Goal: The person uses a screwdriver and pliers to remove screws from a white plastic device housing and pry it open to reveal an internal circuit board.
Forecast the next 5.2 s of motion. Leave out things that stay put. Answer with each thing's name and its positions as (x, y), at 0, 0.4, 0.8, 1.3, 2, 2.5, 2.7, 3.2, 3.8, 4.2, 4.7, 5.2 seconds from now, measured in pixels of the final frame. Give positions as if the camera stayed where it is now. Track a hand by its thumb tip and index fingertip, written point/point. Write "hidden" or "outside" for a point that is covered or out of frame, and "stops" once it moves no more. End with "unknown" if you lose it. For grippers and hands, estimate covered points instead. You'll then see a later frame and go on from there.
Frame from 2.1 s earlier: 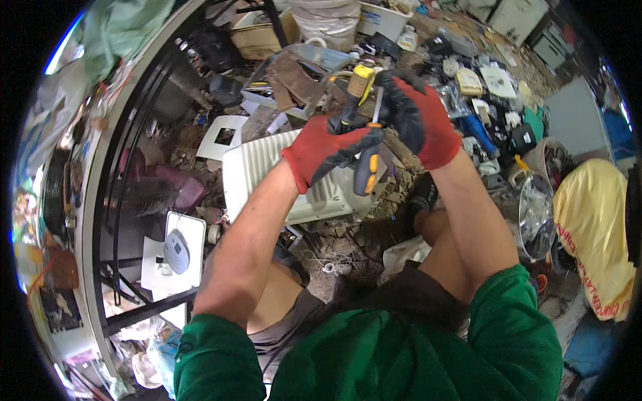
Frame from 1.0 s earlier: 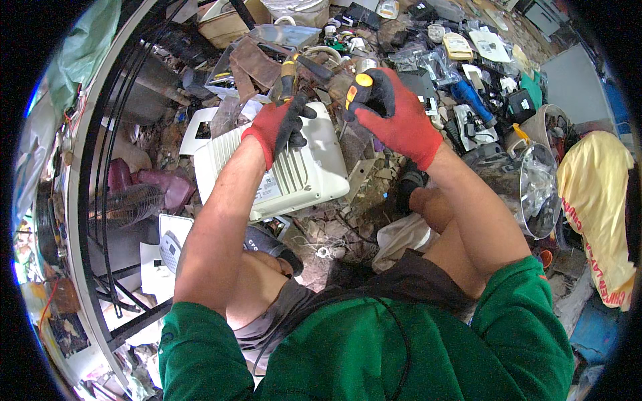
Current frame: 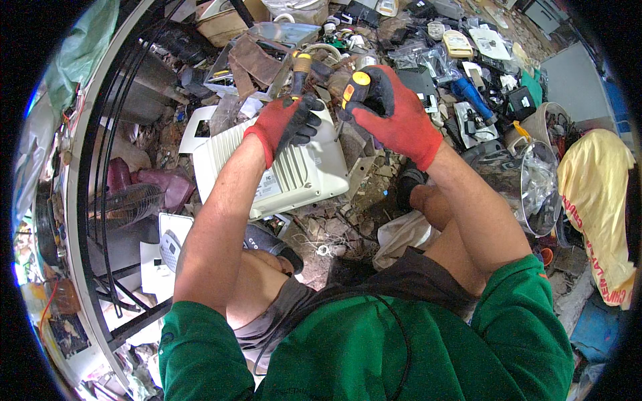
gray and orange screwdriver: (354, 93) (348, 97) (346, 98) (346, 100) (345, 112) (373, 42) (375, 70) (358, 171) (257, 33) (257, 39) stops
black screwdriver with yellow cap: (300, 76) (322, 80) (327, 86) (328, 85) (334, 90) (231, 67) (253, 88) (131, 112) (146, 112) (146, 97) (268, 68) (318, 98)
left hand: (308, 95)/(319, 108) (321, 102)/(329, 109) (325, 113)/(328, 120) (331, 116)/(333, 124) (330, 115)/(336, 116) (249, 90)/(262, 92) (271, 105)/(289, 112) (159, 107)/(181, 101) (171, 111)/(196, 104) (169, 100)/(196, 92) (277, 103)/(277, 101) (319, 134)/(323, 122)
right hand: (355, 112)/(362, 74) (353, 118)/(356, 77) (351, 122)/(353, 77) (350, 123)/(353, 78) (346, 131)/(345, 92) (362, 56)/(367, 39) (380, 63)/(378, 53) (377, 187)/(370, 171) (274, 49)/(278, 27) (276, 54)/(275, 38) (242, 92)/(223, 33) (317, 104)/(311, 73)

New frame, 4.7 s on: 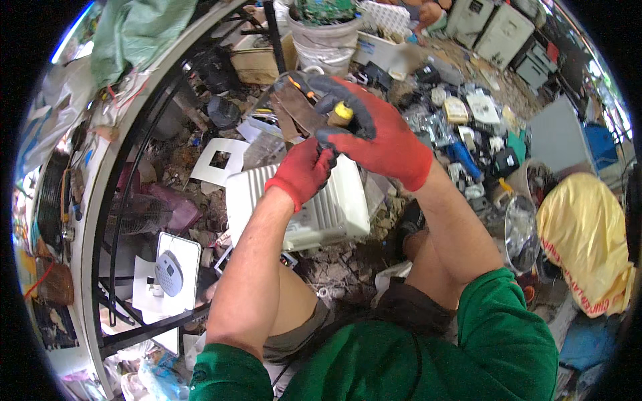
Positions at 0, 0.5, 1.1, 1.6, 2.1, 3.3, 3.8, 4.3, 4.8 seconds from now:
black screwdriver with yellow cap: (338, 122) (367, 155) (374, 162) stops
left hand: (329, 152)/(325, 150) (349, 183)/(352, 174) (351, 186)/(344, 181) (351, 187)/(344, 182) (347, 186)/(339, 178) (348, 188)/(334, 185) (353, 190)/(340, 185) stops
right hand: (333, 139)/(326, 85) (367, 160)/(363, 134) (374, 168)/(364, 142) (373, 172)/(362, 144) (372, 177)/(366, 141) (375, 176)/(367, 145) stops

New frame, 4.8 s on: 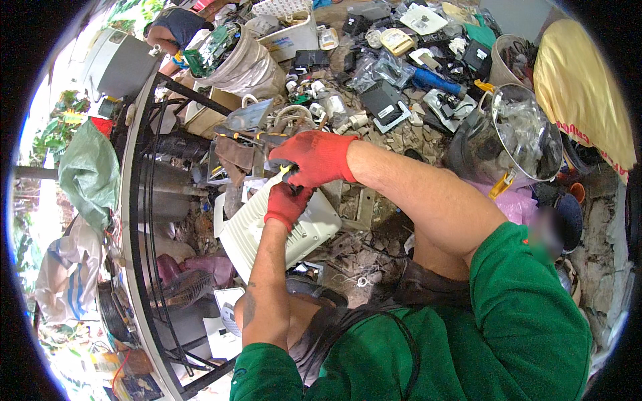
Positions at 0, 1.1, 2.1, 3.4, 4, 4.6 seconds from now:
black screwdriver with yellow cap: (288, 171) (284, 178) (288, 185) (287, 173) (278, 142) (274, 143)
left hand: (312, 188)/(301, 192) (307, 189)/(297, 179) (314, 190)/(307, 183) (314, 185)/(310, 182) (274, 175)/(267, 160) (291, 167)/(289, 157)
right hand: (293, 183)/(276, 161) (293, 188)/(274, 168) (295, 191)/(275, 179) (298, 181)/(268, 165) (284, 150)/(266, 128) (281, 150)/(264, 131)

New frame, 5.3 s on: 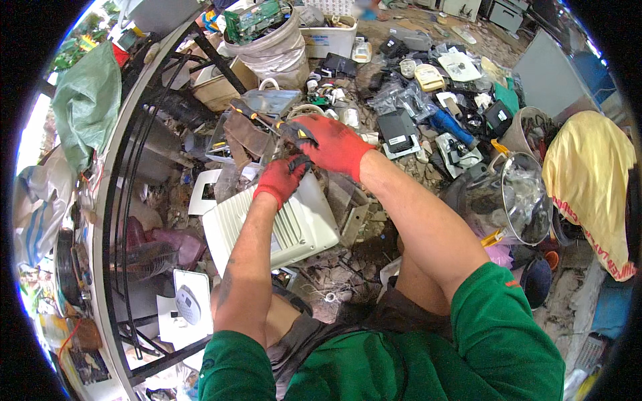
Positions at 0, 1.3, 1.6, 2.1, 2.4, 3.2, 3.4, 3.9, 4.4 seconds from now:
black screwdriver with yellow cap: (302, 137) (302, 148) (299, 144) (299, 138) (298, 144) (288, 140) (294, 137) (298, 147) (298, 145)
right hand: (305, 147)/(297, 122) (305, 155)/(299, 133) (303, 153)/(301, 135) (299, 141)/(291, 123) (304, 148)/(289, 126) (295, 153)/(282, 125) (299, 150)/(287, 122) (302, 149)/(286, 125) (301, 153)/(284, 130)

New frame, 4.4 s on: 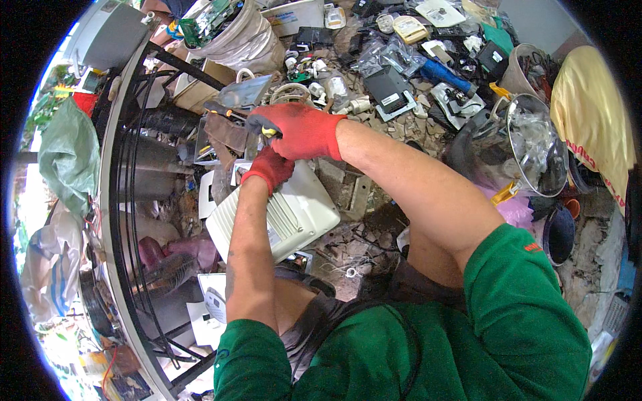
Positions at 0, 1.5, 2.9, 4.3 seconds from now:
black screwdriver with yellow cap: (269, 134) (291, 104) (286, 151) (285, 169)
left hand: (290, 157)/(290, 150) (183, 243)/(168, 234) (305, 172)/(300, 167) (304, 183)/(293, 175)
right hand: (274, 142)/(251, 123) (296, 113)/(276, 87) (284, 151)/(267, 135) (289, 180)/(270, 166)

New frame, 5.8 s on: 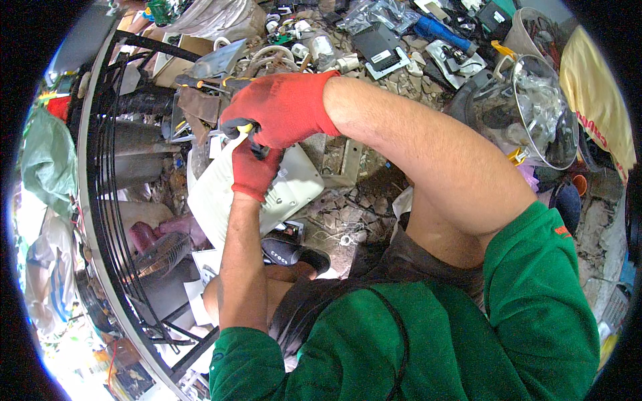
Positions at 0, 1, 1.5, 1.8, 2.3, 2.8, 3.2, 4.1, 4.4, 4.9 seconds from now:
black screwdriver with yellow cap: (249, 132) (249, 136) (253, 138) (251, 136) (247, 137) (247, 140) (247, 142) (267, 82) (314, 125) (335, 138)
white ribbed device housing: (257, 190) (257, 190) (257, 190) (257, 190) (257, 190) (257, 190) (257, 190) (257, 190) (239, 199) (245, 194)
left hand: (282, 145)/(267, 132) (281, 147)/(266, 137) (282, 147)/(267, 139) (284, 148)/(270, 136) (279, 145)/(267, 136) (273, 145)/(266, 136) (276, 146)/(266, 130) (162, 216)/(157, 213) (202, 213)/(210, 212) (209, 201)/(220, 195)
right hand: (256, 134)/(238, 127) (256, 144)/(233, 131) (261, 140)/(235, 137) (262, 137)/(240, 132) (256, 140)/(232, 133) (261, 144)/(231, 137) (260, 148)/(230, 138) (244, 108)/(234, 79) (292, 125)/(280, 106) (290, 145)/(298, 130)

